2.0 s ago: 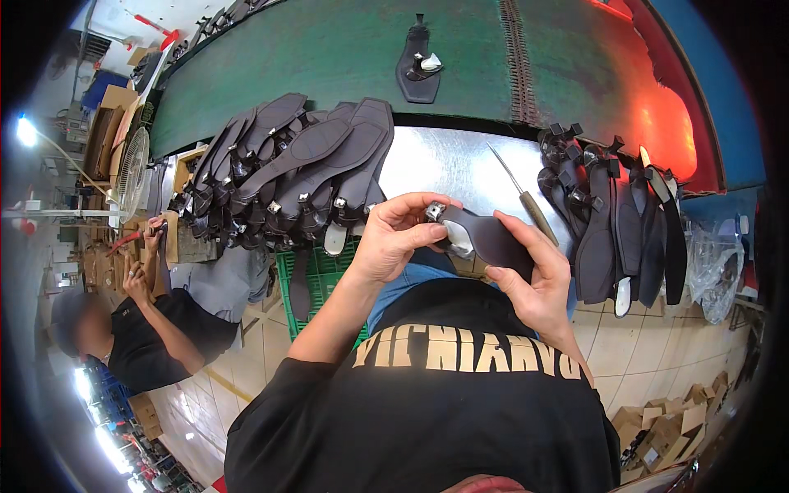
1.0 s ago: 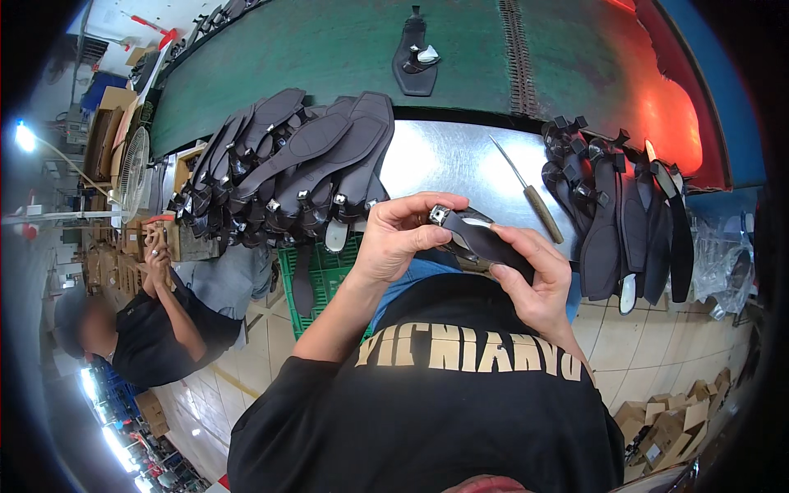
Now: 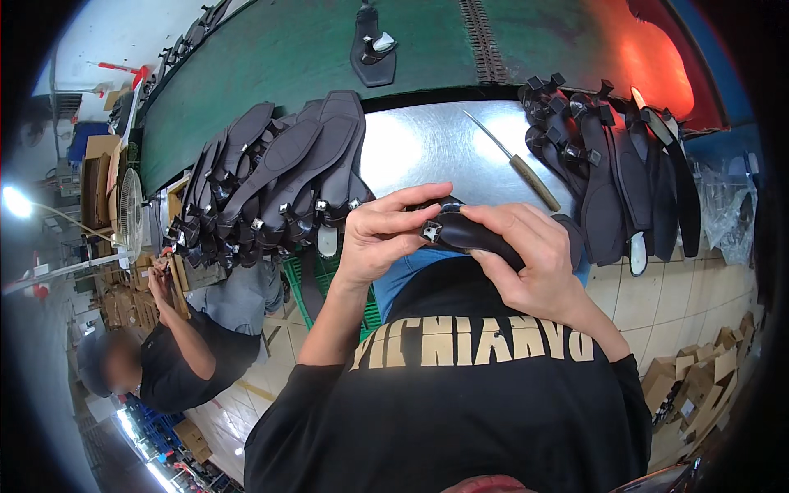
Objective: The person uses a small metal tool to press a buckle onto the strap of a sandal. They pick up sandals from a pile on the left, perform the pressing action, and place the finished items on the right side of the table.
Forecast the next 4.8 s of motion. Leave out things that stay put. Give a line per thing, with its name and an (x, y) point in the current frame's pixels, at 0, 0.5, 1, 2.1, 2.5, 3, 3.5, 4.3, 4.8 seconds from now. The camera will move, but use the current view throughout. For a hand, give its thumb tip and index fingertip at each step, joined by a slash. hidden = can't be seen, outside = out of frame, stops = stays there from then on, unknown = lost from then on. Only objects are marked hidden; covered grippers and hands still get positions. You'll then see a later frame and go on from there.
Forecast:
wooden-handled metal awl: (517, 163) (517, 163) (517, 163) (517, 163) (517, 163) (517, 163) (517, 163) (517, 163) (500, 149)
black sandal sole: (499, 239) (504, 240) (502, 233) (494, 234) (497, 243) (512, 244) (513, 246) (487, 259) (433, 179)
glossy black heel: (441, 222) (446, 230) (446, 222) (440, 220) (433, 231) (440, 239) (441, 243) (428, 255) (386, 246)
left hand: (420, 239)/(435, 210) (424, 240)/(444, 208) (426, 227)/(444, 191) (428, 225)/(445, 191) (423, 210)/(446, 194) (430, 217)/(455, 219) (446, 234)/(455, 227) (441, 243)/(438, 241) (377, 227)/(389, 208)
right hand: (485, 250)/(476, 213) (481, 249)/(470, 212) (475, 238)/(467, 227) (465, 253)/(466, 240) (469, 243)/(476, 226) (469, 241)/(480, 239) (469, 241)/(481, 240) (461, 253)/(462, 247) (510, 162)/(506, 136)

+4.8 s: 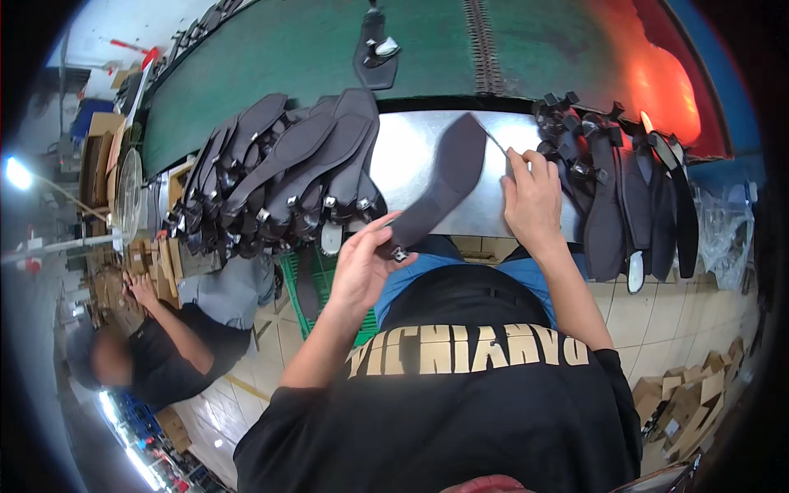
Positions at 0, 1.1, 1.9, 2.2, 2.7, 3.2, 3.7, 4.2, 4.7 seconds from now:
wooden-handled metal awl: (510, 160) (494, 215) (471, 231) (465, 245) (471, 226) (465, 239) (495, 188) (515, 178) (509, 160)
black sandal sole: (444, 185) (501, 156) (511, 177) (510, 175) (392, 114) (416, 106) (183, 142) (182, 182) hidden
glossy black heel: (392, 248) (445, 224) (424, 220) (424, 217) (441, 215) (431, 202) (171, 195) hidden hidden
left hand: (384, 227)/(397, 210) (440, 176)/(452, 189) (371, 174)/(431, 198) (380, 166)/(426, 190) (413, 165)/(437, 188) (389, 149)/(428, 168) (161, 184)/(164, 176) (134, 158)/(137, 154) (364, 59)/(347, 47)
right hand: (519, 174)/(517, 148) (496, 230)/(488, 203) (480, 242)/(474, 238) (471, 253)/(470, 248) (476, 233)/(480, 233) (472, 247)/(472, 244) (500, 202)/(492, 188) (523, 188)/(514, 164) (515, 186)/(508, 158)

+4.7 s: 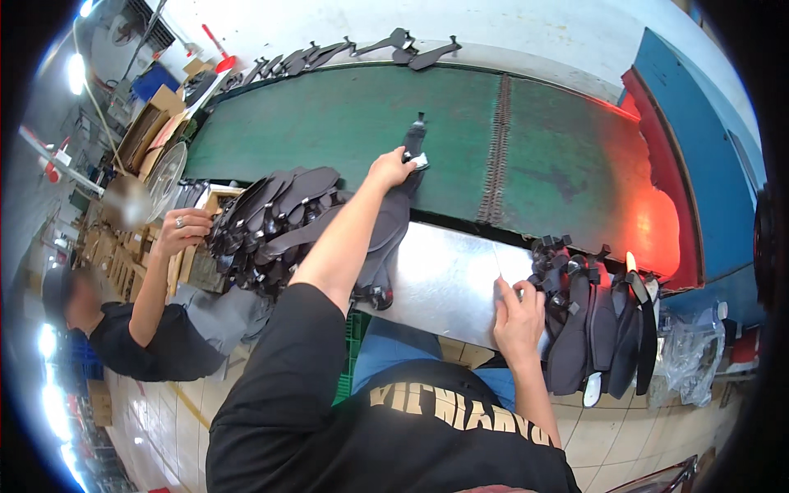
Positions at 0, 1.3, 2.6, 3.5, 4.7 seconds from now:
wooden-handled metal awl: (503, 283) (508, 300) stops
black sandal sole: (412, 154) (491, 325) (476, 338) (486, 359) (488, 354)
glossy black heel: (417, 161) (453, 312) (446, 320) (453, 333) (451, 329)
left hand: (412, 164)/(402, 146) (441, 309)/(449, 284) (439, 328)/(450, 302) (424, 337)/(452, 323) (436, 335)/(459, 310)
right hand: (502, 306)/(503, 282) (476, 352)/(499, 332) (474, 356)/(483, 327) (470, 359)/(474, 332) (459, 357)/(456, 344)

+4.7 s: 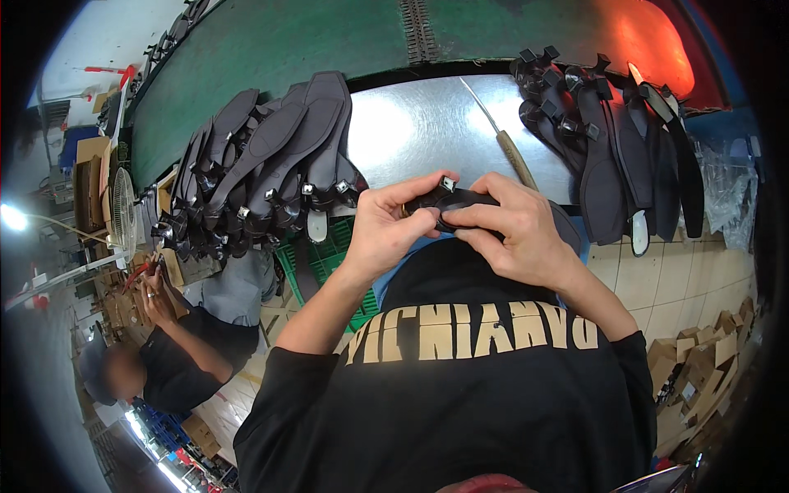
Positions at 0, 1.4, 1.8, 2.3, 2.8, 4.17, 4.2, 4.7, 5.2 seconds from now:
wooden-handled metal awl: (502, 136) (502, 136) (502, 136) (502, 136) (502, 136) (443, 223) (443, 220) (451, 204) (425, 239)
black sandal sole: (505, 216) (491, 228) (496, 233) (486, 234) (425, 134) (469, 142) (469, 141) (483, 140) (482, 132)
glossy black heel: (444, 201) (429, 221) (431, 223) (421, 229) (352, 202) (405, 199) (404, 197) (390, 197) (391, 190)
left hand: (430, 213)/(447, 172) (431, 193)/(451, 197) (438, 213)/(451, 206) (441, 215)/(442, 214) (351, 180)/(358, 157) (366, 154)/(409, 164) (362, 154)/(409, 163) (330, 161)/(401, 171) (333, 152)/(390, 160)
right hand: (469, 232)/(459, 217) (459, 223)/(476, 217) (462, 224)/(479, 220) (459, 230)/(468, 219) (508, 131)/(512, 104) (453, 219)/(442, 185) (451, 221)/(441, 185) (458, 210)/(448, 211) (442, 241)/(439, 236)

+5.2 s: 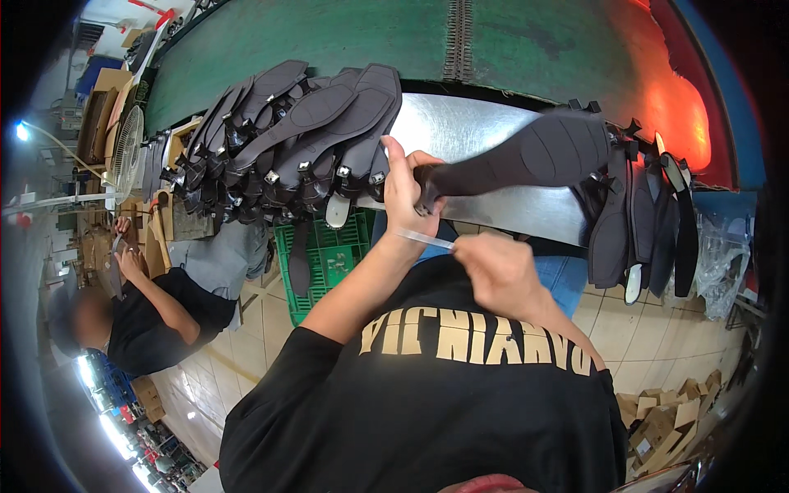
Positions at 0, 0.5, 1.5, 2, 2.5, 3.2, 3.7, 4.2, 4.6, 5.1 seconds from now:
wooden-handled metal awl: (452, 246) (472, 208) (488, 187) (520, 175) (510, 145) (511, 155) (531, 179) stops
black sandal sole: (518, 161) (399, 100) (482, 133) (468, 119) (226, 115) (239, 104) hidden hidden hidden hidden
glossy black heel: (427, 194) (444, 198) (470, 189) (455, 181) (207, 166) hidden hidden hidden hidden hidden
black sole with attached heel: (685, 222) (685, 222) (685, 222) (685, 222) (685, 222) (685, 222) (683, 228) (643, 233) (510, 183) (449, 200)
left hand: (380, 142)/(432, 165) (393, 143)/(440, 164) (456, 152)/(477, 170) (443, 139)/(456, 147) (208, 142)/(202, 127) (185, 151)/(188, 154) (340, 155)/(344, 137) (505, 180)/(515, 126) (453, 112)/(450, 93) (423, 110)/(435, 102)
right hand: (464, 253)/(464, 247) (480, 217)/(483, 218) (465, 211)/(473, 166) (505, 187)/(498, 149) (523, 161)/(519, 144) (509, 177)/(511, 148) (681, 198)/(695, 184) (656, 231)/(658, 199) (510, 202)/(521, 156) (469, 190)/(467, 157)

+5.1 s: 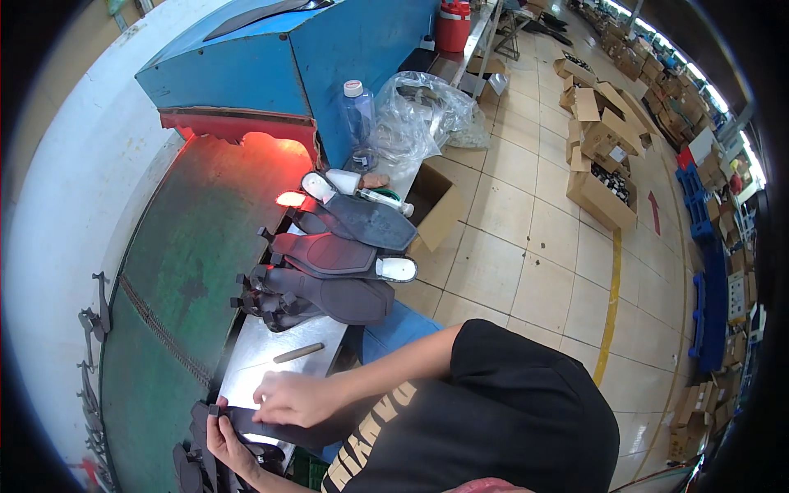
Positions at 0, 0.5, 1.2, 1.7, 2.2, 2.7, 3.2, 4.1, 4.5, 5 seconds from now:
wooden-handled metal awl: (284, 357) (281, 359) (259, 398) (295, 429) (328, 404) (330, 407) (342, 412) (344, 407) stops
black sole with attached heel: (284, 426) (294, 420) (279, 419) (285, 427) (324, 419) (334, 429) (352, 433) (357, 429) stops
left hand: (220, 417)/(219, 404) (233, 416)/(232, 398) (207, 423)/(198, 405) (246, 412)/(241, 388) (308, 423)/(292, 392) (308, 430)/(309, 399) (331, 435)/(330, 412) (343, 439)/(341, 409) (347, 438)/(342, 406) (347, 439)/(347, 413)
right hand: (272, 419)/(251, 410) (271, 370)/(259, 364) (271, 410)/(265, 402) (309, 445)/(311, 432) (329, 408)/(328, 408) (332, 404)/(297, 389) (343, 414)/(317, 403) stops

